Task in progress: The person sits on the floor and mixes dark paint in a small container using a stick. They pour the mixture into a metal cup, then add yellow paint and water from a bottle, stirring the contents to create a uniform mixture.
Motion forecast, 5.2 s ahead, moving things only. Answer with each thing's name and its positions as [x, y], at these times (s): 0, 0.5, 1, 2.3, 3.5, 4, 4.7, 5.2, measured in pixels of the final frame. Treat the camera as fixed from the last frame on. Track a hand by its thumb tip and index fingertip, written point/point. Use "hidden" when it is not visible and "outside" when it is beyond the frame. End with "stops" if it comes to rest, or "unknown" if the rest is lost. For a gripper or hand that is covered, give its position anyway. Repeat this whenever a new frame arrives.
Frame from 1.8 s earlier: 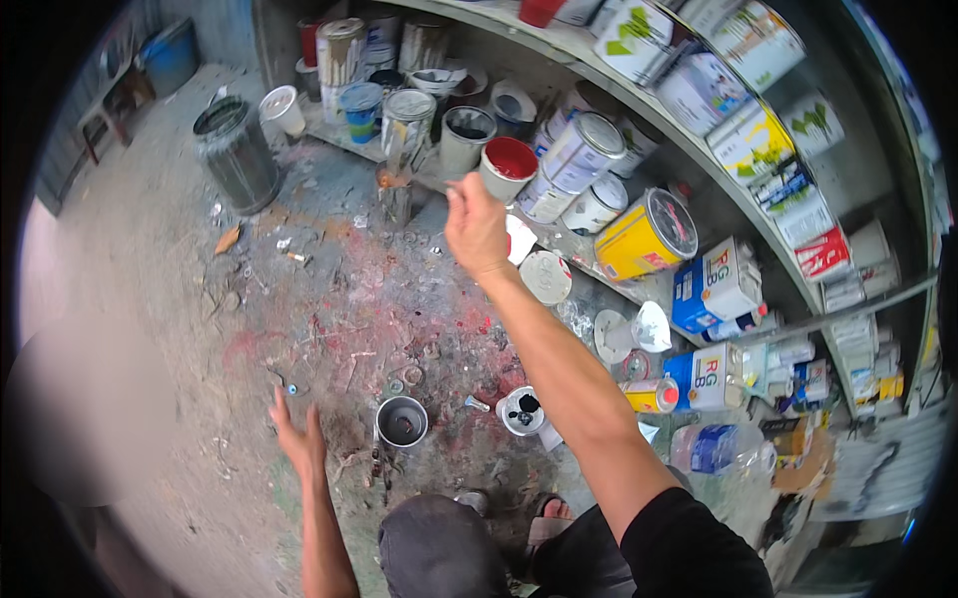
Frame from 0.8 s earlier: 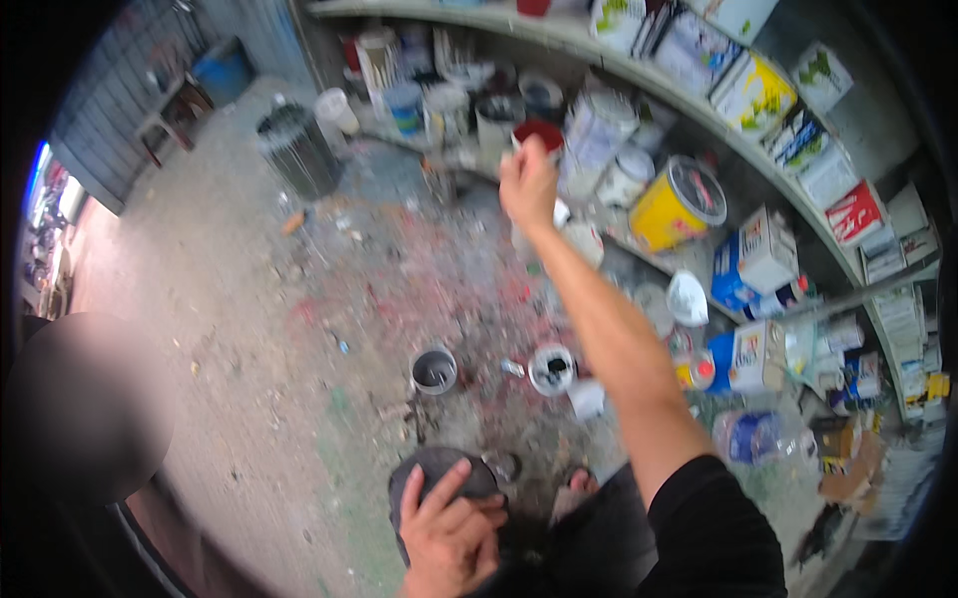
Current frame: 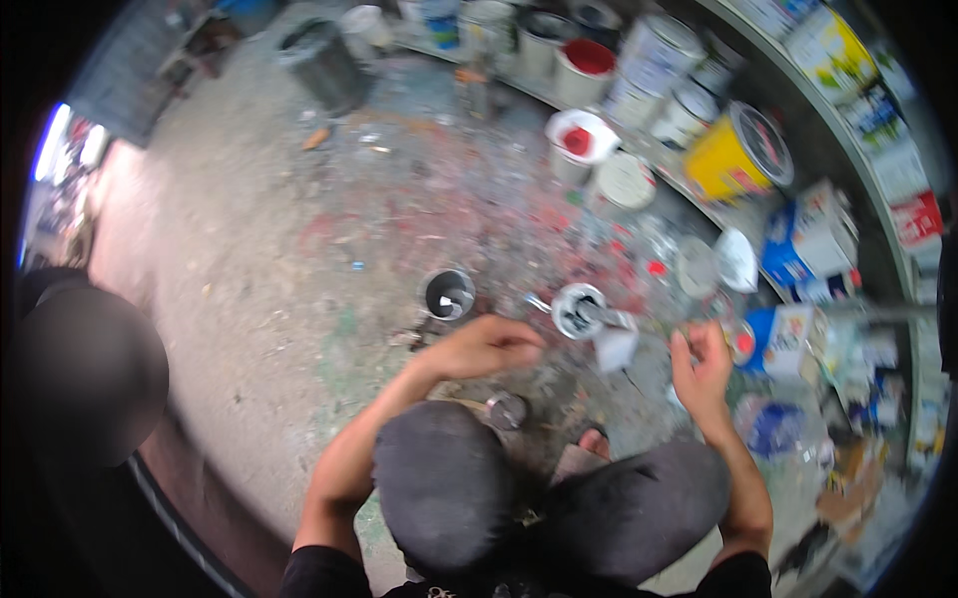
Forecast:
flat metal stirring stick: [632, 321] [608, 332] [614, 316] [616, 367] [605, 345] [603, 324] [603, 322] [609, 329]
left hand: [532, 355]/[538, 348] [476, 309]/[473, 304] [344, 92]/[345, 70] [389, 19]/outside [402, 156]/[428, 129] [484, 162]/[487, 168] [567, 300]/[566, 303] [572, 297]/[572, 300]
right hand: [674, 336]/[684, 342] [612, 345]/[621, 339] [625, 329]/[632, 321] [627, 384]/[636, 389] [607, 345]/[611, 364] [595, 328]/[601, 337] [594, 330]/[601, 347] [596, 333]/[602, 351]

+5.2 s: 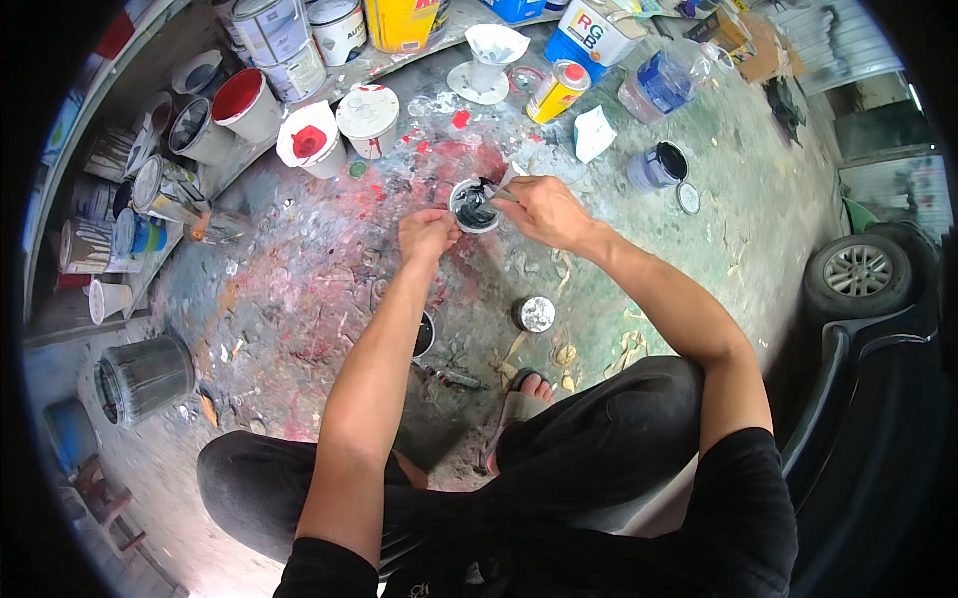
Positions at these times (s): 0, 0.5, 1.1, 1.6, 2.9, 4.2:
right hand: [499, 206]/[518, 206] [504, 192]/[529, 196] [505, 194]/[528, 195] [506, 188]/[528, 192] [489, 179]/[515, 179] [491, 195]/[513, 197]

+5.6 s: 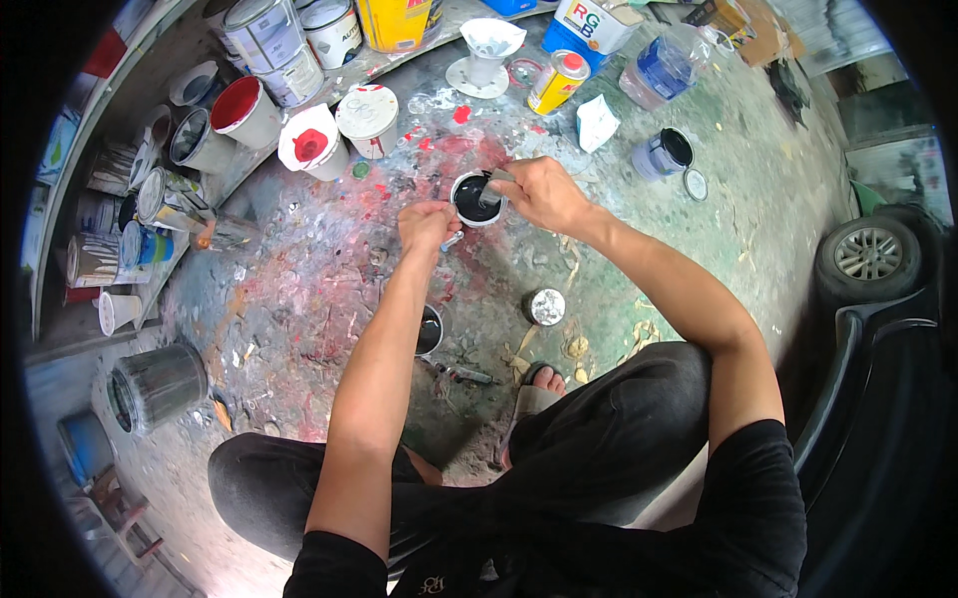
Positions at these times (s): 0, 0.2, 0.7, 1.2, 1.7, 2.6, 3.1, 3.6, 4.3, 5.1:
flat metal stirring stick: [495, 185] [486, 173] [492, 164] [494, 162] [494, 168] [497, 164] [496, 167] [499, 173] [504, 171] [504, 180]
right hand: [494, 185]/[517, 186] [488, 173]/[512, 176] [493, 166]/[519, 171] [496, 163]/[519, 168] [499, 167]/[525, 173] [497, 163]/[522, 168] [494, 167]/[516, 169] [499, 168]/[516, 170] [510, 156]/[520, 159] [507, 167]/[521, 166]

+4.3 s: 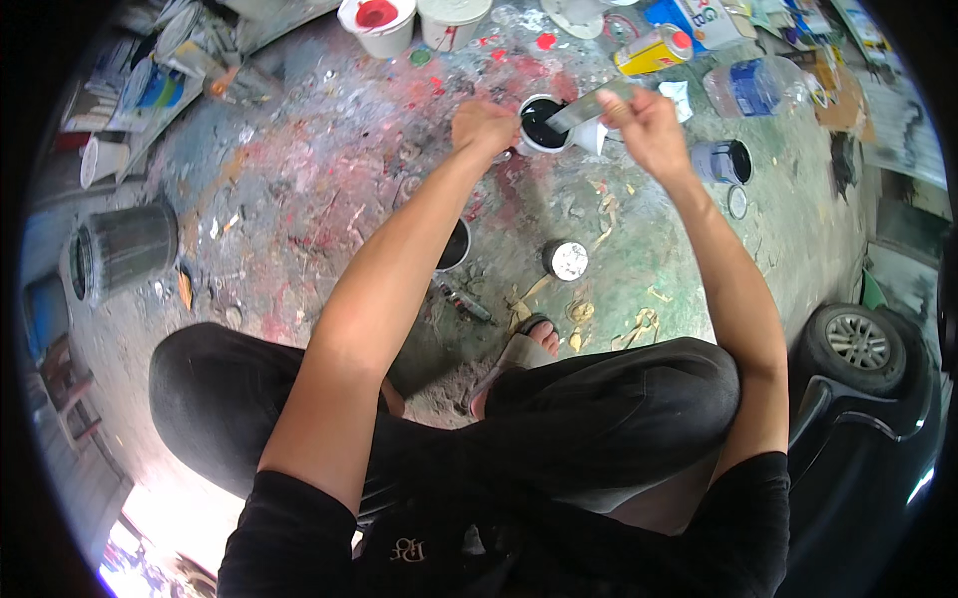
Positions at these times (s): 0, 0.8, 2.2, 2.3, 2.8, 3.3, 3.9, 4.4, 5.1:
right hand: [596, 97]/[601, 105] [594, 105]/[604, 111] [586, 111]/[600, 122] [584, 106]/[597, 118] [591, 98]/[601, 106] [585, 100]/[590, 102] stops

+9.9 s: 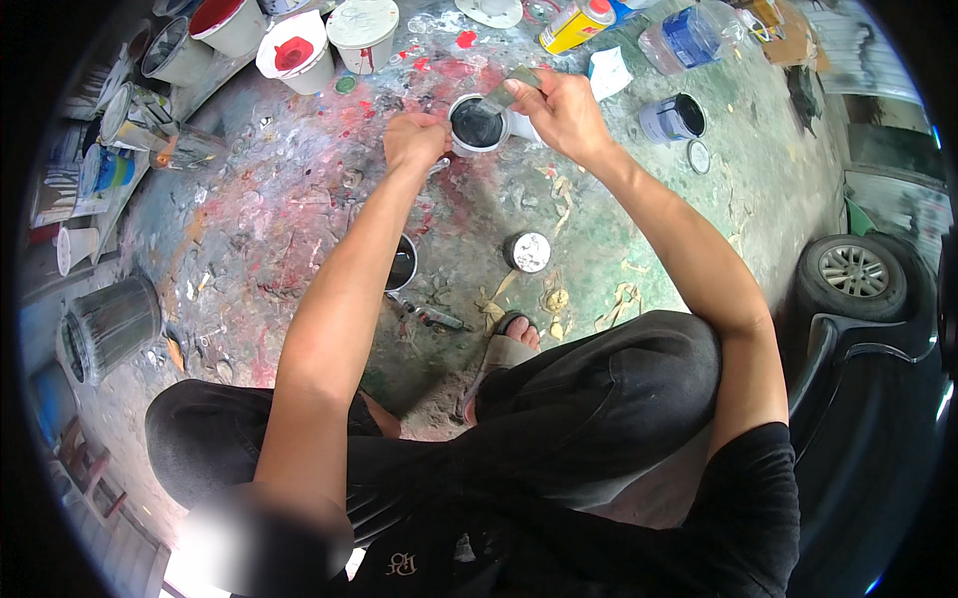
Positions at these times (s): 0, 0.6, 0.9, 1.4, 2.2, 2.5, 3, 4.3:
round metal paint can lid: [698, 155] [698, 155] [698, 155] [698, 155] [692, 156] [715, 140] [686, 105] [687, 105]
left hand: [447, 125]/[445, 127] [446, 123]/[446, 126] [450, 132]/[450, 131] [470, 134]/[472, 135] [382, 153]/[382, 155] [380, 149]/[379, 154] [391, 149]/[390, 151] [444, 130]/[445, 132]
right hand: [506, 91]/[525, 106] [502, 98]/[522, 111] [510, 89]/[527, 105] [642, 209]/[650, 174] [675, 169]/[700, 154] [695, 151]/[716, 139] [674, 127]/[690, 97] [510, 102]/[507, 96]

